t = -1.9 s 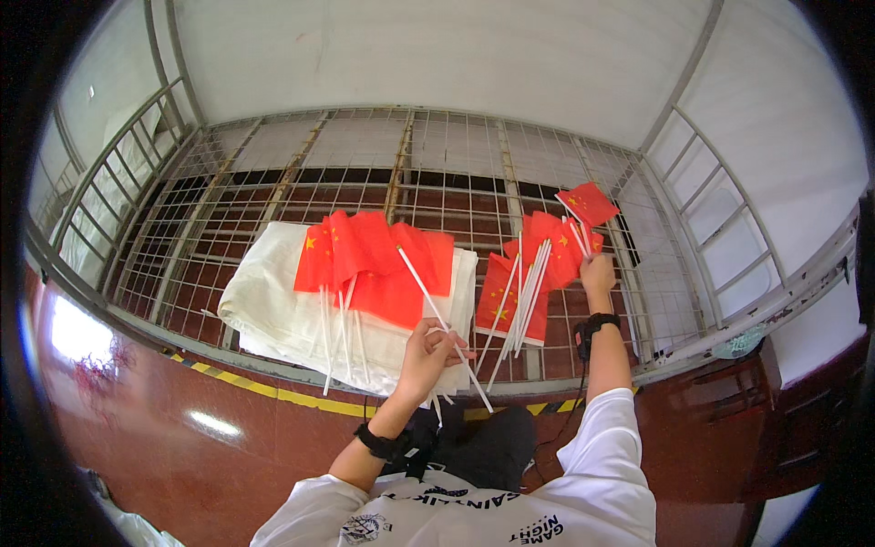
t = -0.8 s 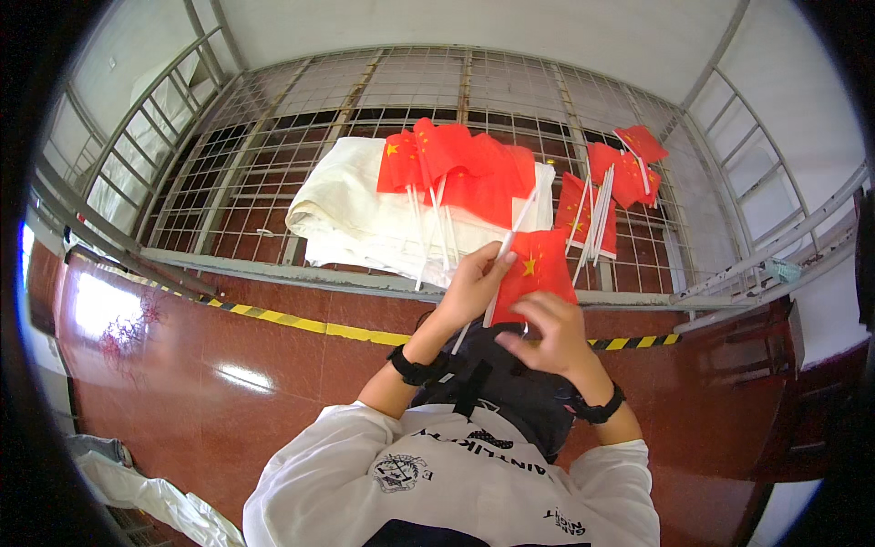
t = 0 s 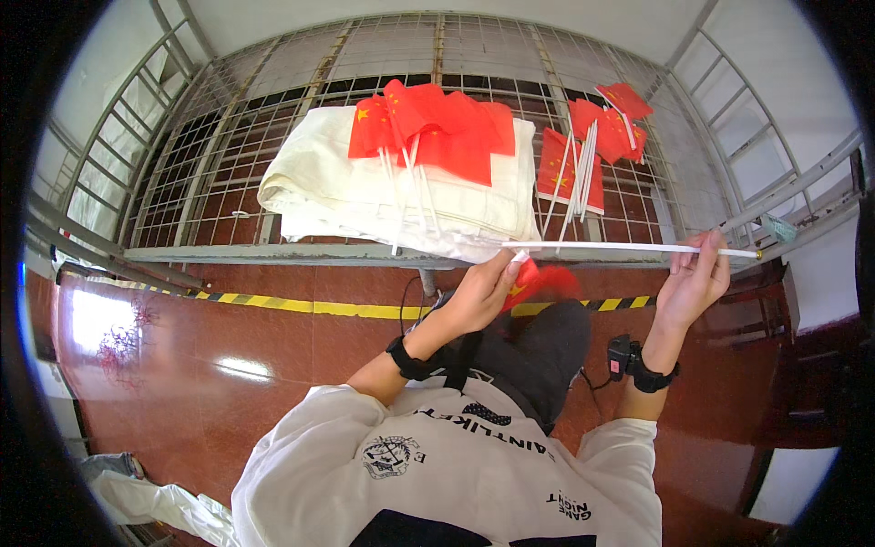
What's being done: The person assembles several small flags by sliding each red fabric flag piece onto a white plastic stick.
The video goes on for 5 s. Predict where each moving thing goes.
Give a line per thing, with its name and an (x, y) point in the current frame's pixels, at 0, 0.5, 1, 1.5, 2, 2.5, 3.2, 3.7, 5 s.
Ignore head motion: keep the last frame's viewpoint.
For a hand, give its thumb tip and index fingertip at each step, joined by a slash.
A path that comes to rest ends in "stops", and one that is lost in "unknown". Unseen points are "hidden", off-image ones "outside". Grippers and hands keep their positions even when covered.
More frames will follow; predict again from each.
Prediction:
white plastic stick: (632, 248) (647, 266) (645, 271) (645, 271) (563, 266) (506, 286) (496, 217) (379, 142) hidden
red fabric flag: (539, 283) (505, 310) (509, 308) (499, 312) (510, 309) (509, 320) (563, 239) (401, 99) (385, 114)
left hand: (514, 264)/(518, 262) (516, 279)/(513, 273) (515, 284)/(521, 275) (518, 286)/(522, 279) (531, 285)/(526, 283) (529, 279)/(531, 271) (456, 256)/(466, 233) (403, 151)/(391, 130) (506, 193)/(513, 178)
right hand: (720, 231)/(700, 244) (739, 249)/(714, 267) (736, 252)/(712, 268) (711, 260)/(690, 267) (660, 241)/(671, 181) (512, 292)/(539, 221) (614, 179)/(601, 174) (604, 174)/(602, 177) (621, 179)/(624, 183)

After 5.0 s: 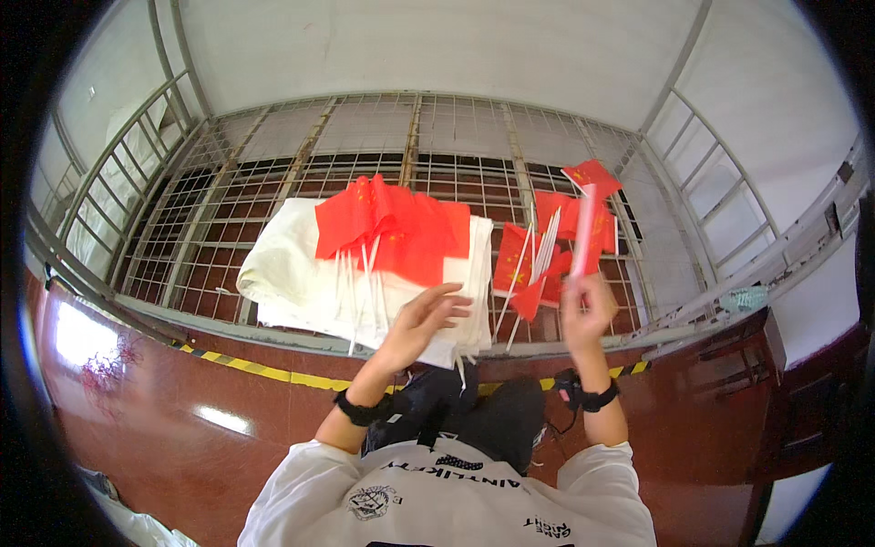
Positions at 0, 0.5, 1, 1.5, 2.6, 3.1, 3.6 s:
red fabric flag: (589, 235) (441, 305) (432, 305) (434, 311) (461, 327) (511, 382) (505, 397)
white plastic stick: hidden hidden hidden hidden (580, 243) (619, 367) (632, 385)
red fabric flag: (536, 291) (502, 353) (504, 350) (622, 220) (576, 215) stops
left hand: (450, 305)/(460, 287) (419, 302)/(427, 286) (413, 303)/(413, 281) (413, 307)/(416, 290) (443, 324)/(452, 314) (500, 373)/(509, 373) (505, 382)/(510, 382)
right hand: (566, 284)/(569, 287) (505, 320)/(532, 295) (538, 335)/(541, 334) (656, 221)/(648, 215) (576, 250)/(570, 252) (617, 359)/(616, 353) (610, 375)/(610, 370)

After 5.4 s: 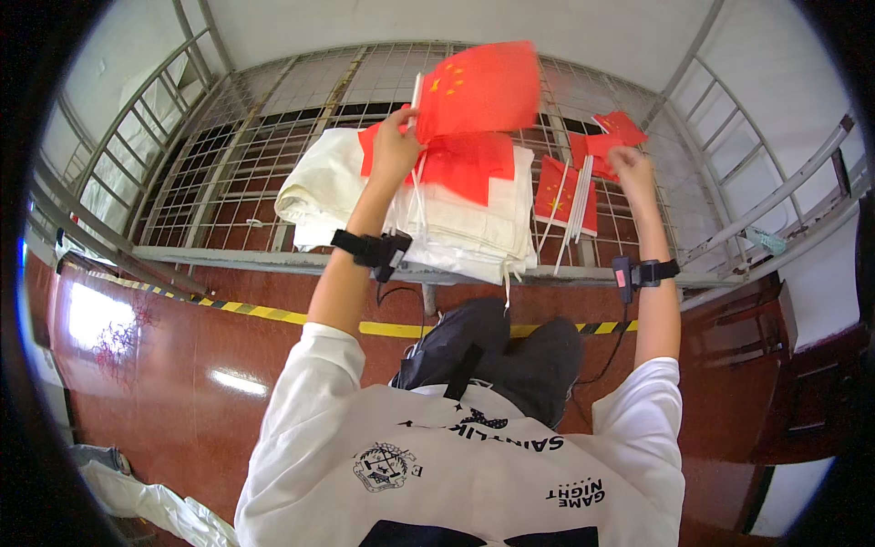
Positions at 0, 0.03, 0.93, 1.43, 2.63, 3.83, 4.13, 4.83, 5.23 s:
red fabric flag: (477, 90) (465, 89) (442, 132) stops
white plastic stick: (413, 134) (407, 133) (393, 155) stops
red fabric flag: (603, 150) (603, 150) (602, 157) (634, 131) (534, 235) (539, 256) (550, 277) (551, 297) (553, 291)
white plastic stick: hidden hidden hidden hidden hidden (647, 184) (664, 235) (659, 265) (656, 267)
red fabric flag: (629, 172) (629, 172) (629, 172) (629, 172) (609, 154) (621, 180) stops
left hand: (419, 130)/(423, 112) (412, 129)/(415, 112) (515, 208)/(510, 182) (519, 203)/(519, 179) (507, 212)/(506, 205) (519, 229)/(518, 231) (536, 258)/(538, 253) (545, 271)/(548, 267) (550, 274)/(553, 273)
right hand: (614, 142)/(611, 142) (610, 150)/(608, 149) (610, 174)/(611, 179) (654, 153)/(654, 152) (642, 162)/(642, 164) (650, 187)/(643, 186) (674, 236)/(668, 235) (673, 261)/(666, 261) (666, 265)/(660, 262)

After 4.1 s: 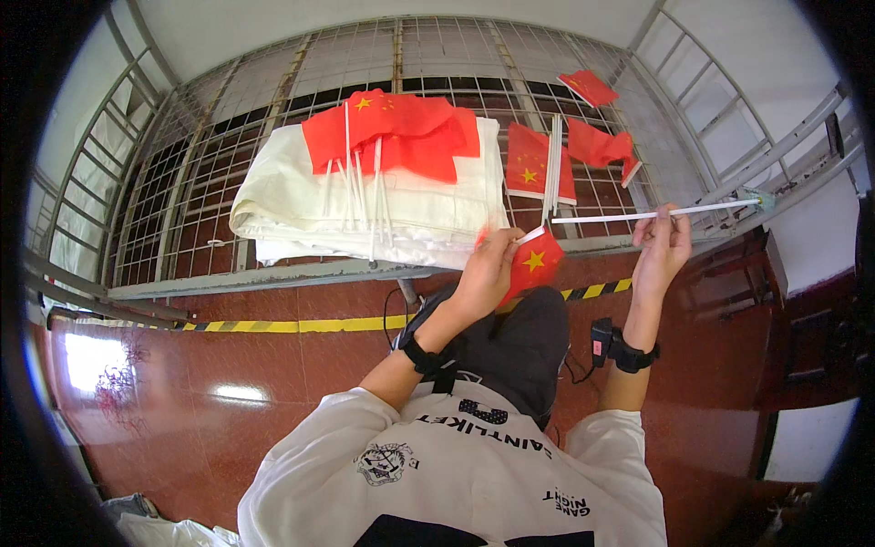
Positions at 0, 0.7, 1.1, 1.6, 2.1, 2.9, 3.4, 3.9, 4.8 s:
red fabric flag: (532, 263) (534, 282) (536, 276) (530, 289) (530, 288) (527, 268) (525, 247) (403, 86) (387, 112)
white plastic stick: (656, 213) (652, 244) (649, 247) (649, 246) (648, 244) (527, 240) (488, 272) (343, 128) (332, 140)
left hand: (514, 244)/(516, 237) (526, 256)/(528, 251) (532, 260)/(534, 257) (529, 258)/(534, 256) (529, 260)/(533, 260) (522, 243)/(526, 240) (504, 230)/(500, 204) (357, 126)/(354, 99) (509, 191)/(504, 177)
right hand: (664, 208)/(657, 206) (665, 235)/(657, 235) (657, 239)/(650, 235) (660, 239)/(652, 235) (652, 238)/(645, 233) (588, 177)/(565, 154) (527, 207)/(527, 193) (567, 129)/(569, 120) (554, 175)/(553, 183)

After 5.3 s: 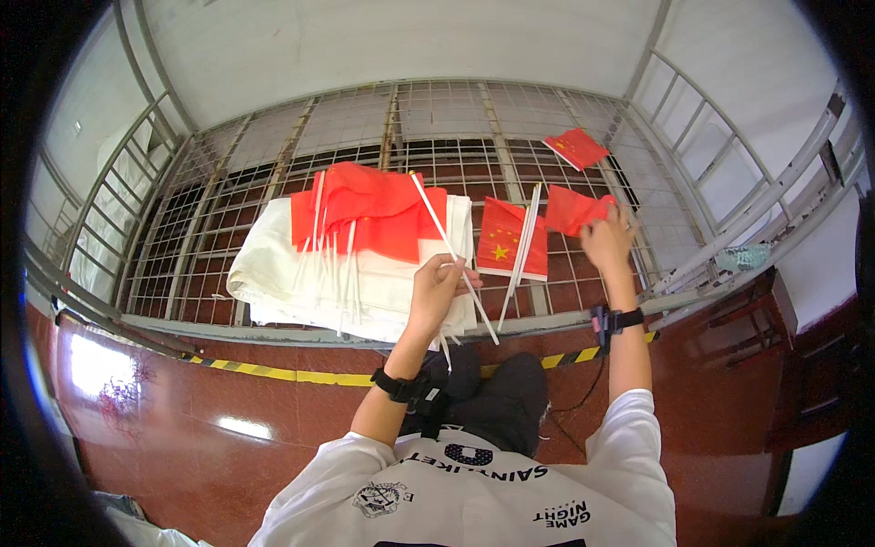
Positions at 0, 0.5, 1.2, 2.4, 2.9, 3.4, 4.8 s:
white plastic stick: (455, 258) (433, 263) (436, 277) (497, 265) (501, 264) (492, 243) (617, 338)
red fabric flag: (578, 212) (627, 181) (519, 238) (550, 208) (610, 130) (560, 205) (509, 346)
red fabric flag: (619, 214) (627, 189) (526, 251) (521, 241) (524, 241) (505, 269) (505, 269)
left hand: (464, 261)/(466, 263) (443, 272)/(448, 273) (443, 290)/(451, 288) (504, 260)/(509, 263) (504, 260)/(508, 262) (489, 254)/(501, 259) (489, 341)/(496, 333)
right hand: (580, 231)/(590, 226) (617, 214)/(631, 200) (558, 247)/(552, 260) (581, 194)/(579, 196) (659, 121)/(652, 119) (633, 187)/(616, 172) (665, 334)/(647, 337)

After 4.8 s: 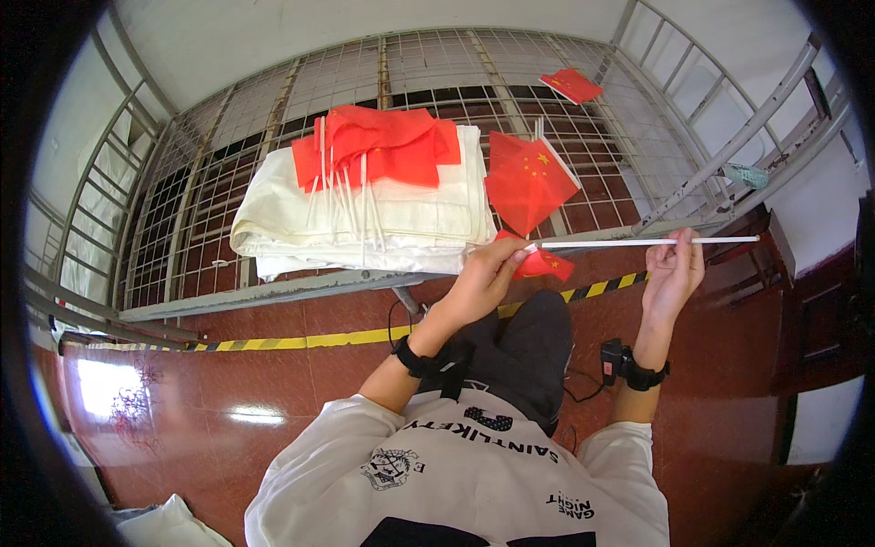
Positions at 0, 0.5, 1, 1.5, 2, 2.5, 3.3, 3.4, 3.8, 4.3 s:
white plastic stick: (647, 242) (656, 246) (589, 234) (520, 291) (525, 264) (425, 167) (340, 157) stops
red fabric flag: (541, 261) (543, 264) (550, 260) (543, 270) (566, 250) (495, 115) (387, 130) stops
red fabric flag: (533, 185) (533, 185) (533, 185) (533, 185) (533, 185) (533, 185) (531, 190) (527, 191) (526, 185) (548, 194)
left hand: (524, 254)/(527, 247) (531, 258)/(535, 250) (552, 262)/(555, 253) (545, 257)/(545, 247) (537, 263)/(540, 253) (414, 217)/(415, 185) (453, 200)/(450, 182) (491, 205)/(491, 190) (546, 215)/(542, 203) (551, 201)/(555, 213)
right hand: (692, 232)/(676, 238) (685, 233)/(670, 240) (654, 202)/(663, 169) (562, 246)/(549, 217) (591, 215)/(589, 200) (610, 146)/(604, 142) (564, 181)/(575, 172) (561, 183)/(571, 175) (569, 181)/(577, 177) (552, 228)/(553, 220)

